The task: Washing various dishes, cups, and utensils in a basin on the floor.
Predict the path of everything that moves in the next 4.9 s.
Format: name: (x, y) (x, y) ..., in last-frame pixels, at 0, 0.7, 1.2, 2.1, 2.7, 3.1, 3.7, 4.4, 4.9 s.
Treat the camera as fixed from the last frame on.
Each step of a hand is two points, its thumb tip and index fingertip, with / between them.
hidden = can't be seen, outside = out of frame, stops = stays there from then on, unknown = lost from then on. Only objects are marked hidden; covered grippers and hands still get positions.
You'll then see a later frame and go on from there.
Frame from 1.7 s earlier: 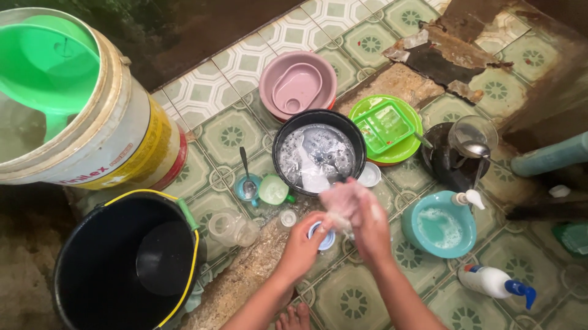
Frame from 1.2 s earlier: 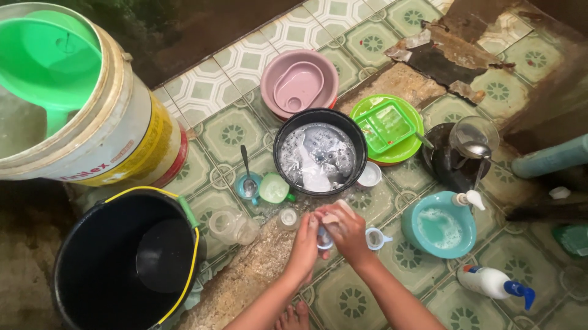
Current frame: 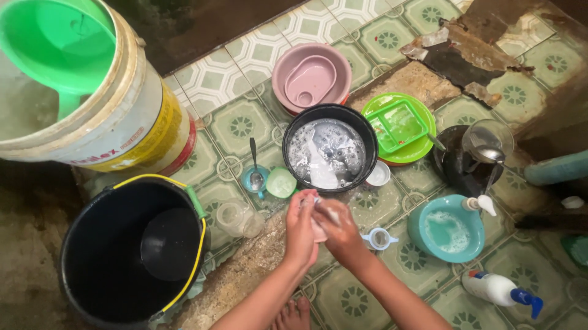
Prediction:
pink sponge cloth: (318, 227) (340, 224) (351, 225) (344, 207) (332, 233) (305, 234) (313, 229) (314, 218) (299, 212)
light blue bottle screw collar: (312, 204) (316, 217) (331, 216) (327, 208) (297, 212) (290, 211) (290, 208) (290, 210) (287, 213)
left hand: (308, 199)/(315, 195) (324, 216)/(323, 203) (328, 224)/(333, 197) (326, 220)/(316, 203) (294, 221)/(292, 207) (283, 214)/(283, 205) (287, 209)/(286, 197) (296, 219)/(290, 200) (292, 223)/(287, 202)
right hand: (320, 228)/(315, 213) (340, 221)/(331, 215) (344, 216)/(342, 214) (345, 208)/(331, 201) (334, 220)/(325, 212) (305, 221)/(298, 207) (316, 212)/(308, 207) (321, 213)/(315, 198) (297, 220)/(292, 201)

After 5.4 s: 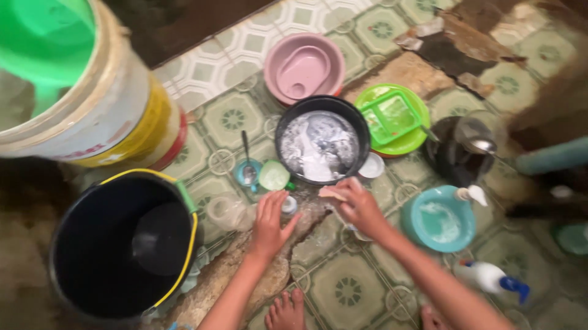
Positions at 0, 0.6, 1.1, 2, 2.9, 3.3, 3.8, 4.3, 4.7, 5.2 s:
pink sponge cloth: (334, 196) (449, 230) (460, 201) (473, 141) (458, 166) (461, 169) (475, 153) (441, 174) (439, 171) (443, 159)
light blue bottle handle ring: (365, 234) (361, 236) (400, 184) (464, 148) (476, 148) (461, 159) (445, 171) (439, 147) (420, 139) (439, 165)
left hand: (301, 218)/(290, 195) (344, 244)/(344, 240) (375, 200)/(374, 200) (435, 149)/(440, 165) (450, 155)/(436, 180) (442, 151)/(438, 169) (428, 161)/(403, 169) (430, 163)/(422, 159) (416, 150)/(413, 152) (432, 177)/(423, 173)
right hand: (339, 205)/(327, 190) (458, 236)/(439, 228) (471, 200)/(465, 194) (480, 157)/(487, 122) (460, 149)/(451, 138) (454, 176)/(461, 152) (495, 148)/(469, 145) (466, 153)/(457, 140) (445, 174)/(437, 163) (458, 150)/(439, 146)

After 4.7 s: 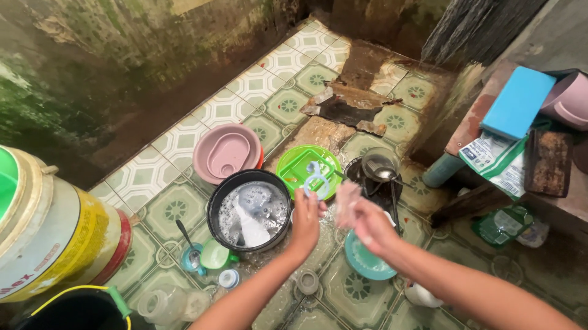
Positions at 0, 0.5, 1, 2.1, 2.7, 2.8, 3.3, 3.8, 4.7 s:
pink sponge cloth: (346, 204) (346, 193) (346, 216) (355, 272) (344, 274) (340, 286) (330, 287) (369, 245) (339, 231)
light blue bottle handle ring: (316, 184) (339, 202) (298, 215) (211, 302) (211, 299) (214, 297) (218, 289) stops
clear baby bottle: (308, 282) (308, 282) (308, 282) (308, 282) (308, 282) (308, 282) (321, 289) (334, 267) (324, 236)
left hand: (315, 195)/(315, 196) (334, 215)/(328, 213) (290, 227)/(284, 223) (207, 292)/(209, 297) (208, 290)/(207, 290) (210, 289)/(209, 289) (246, 288)/(249, 280) (338, 264)/(340, 262) (314, 227)/(328, 229)
right hand: (351, 205)/(344, 197) (353, 181)/(339, 183) (338, 192)/(333, 203) (340, 254)/(335, 265) (333, 269)/(328, 273) (328, 282)/(317, 280) (322, 287)/(315, 283) (358, 226)/(348, 233) (348, 237)/(333, 222)

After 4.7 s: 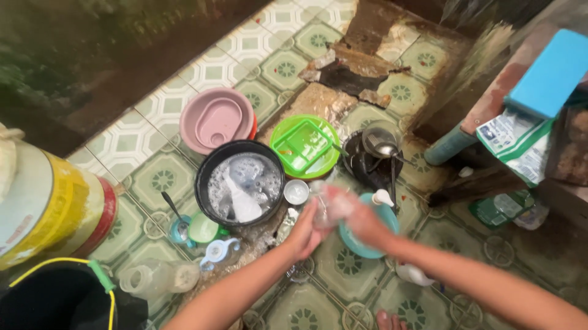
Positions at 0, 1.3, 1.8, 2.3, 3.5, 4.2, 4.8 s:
pink sponge cloth: (338, 204) (315, 131) (308, 147) (320, 189) (326, 148) (325, 151) (343, 154)
clear baby bottle: (322, 207) (308, 140) (304, 148) (314, 162) (324, 184) (316, 169) (307, 156)
left hand: (313, 199)/(327, 201) (310, 146)/(309, 134) (288, 142)/(309, 132) (332, 178)/(312, 144) (317, 166)/(334, 170) (331, 180)/(310, 163) (315, 172)/(293, 144)
right hand: (347, 210)/(332, 194) (320, 148)/(311, 123) (317, 158)/(306, 129) (326, 160)/(307, 160) (327, 146)/(314, 145) (318, 152)/(323, 147) (334, 158)/(337, 145)

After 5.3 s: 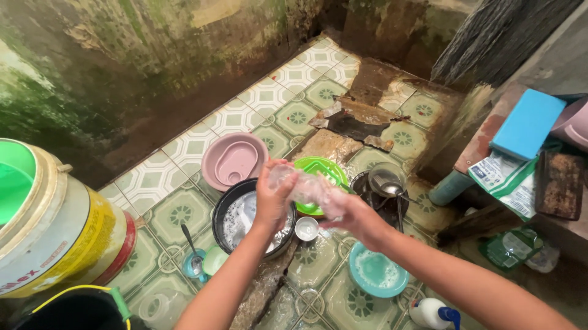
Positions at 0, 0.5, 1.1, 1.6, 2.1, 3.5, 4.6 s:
pink sponge cloth: (334, 205) (341, 186) (322, 191) (312, 211) (307, 213) (351, 200) (337, 202)
clear baby bottle: (300, 185) (300, 187) (300, 191) (296, 203) (296, 204) (344, 194) (333, 199)
left hand: (295, 176)/(285, 163) (293, 178)/(282, 171) (284, 181)/(282, 178) (289, 186)/(286, 182) (298, 188)/(292, 179) (346, 187)/(328, 175) (328, 191)/(321, 178)
right hand: (336, 193)/(317, 187) (341, 187)/(339, 181) (325, 214)/(318, 188) (333, 225)/(320, 218) (321, 238)/(308, 224) (351, 222)/(338, 214) (350, 230)/(344, 227)

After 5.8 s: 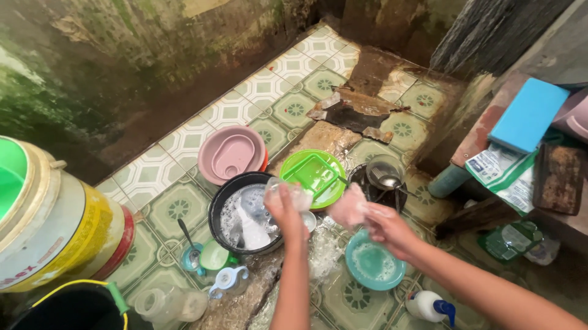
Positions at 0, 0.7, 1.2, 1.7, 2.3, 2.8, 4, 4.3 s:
pink sponge cloth: (349, 207) (349, 205) (344, 245) (349, 252) (350, 258) (347, 262) (340, 263) (341, 262)
light blue bottle handle ring: (226, 279) (226, 279) (226, 279) (226, 279) (226, 279) (218, 283) (269, 326) (266, 328)
clear baby bottle: (288, 195) (338, 224) (289, 289) (285, 292) stops
left hand: (288, 187)/(279, 182) (335, 222)/(319, 213) (304, 276)/(296, 268) (248, 249)/(240, 254) (231, 271)/(199, 263) (219, 296)/(209, 277) outside/(267, 309) (265, 301)/(253, 290)
right hand: (365, 211)/(357, 209) (349, 200)/(344, 203) (341, 228)/(336, 237) (346, 233)/(342, 240) (345, 244)/(342, 250) (340, 248)/(340, 256) (333, 251)/(335, 262) (334, 250)/(335, 261)

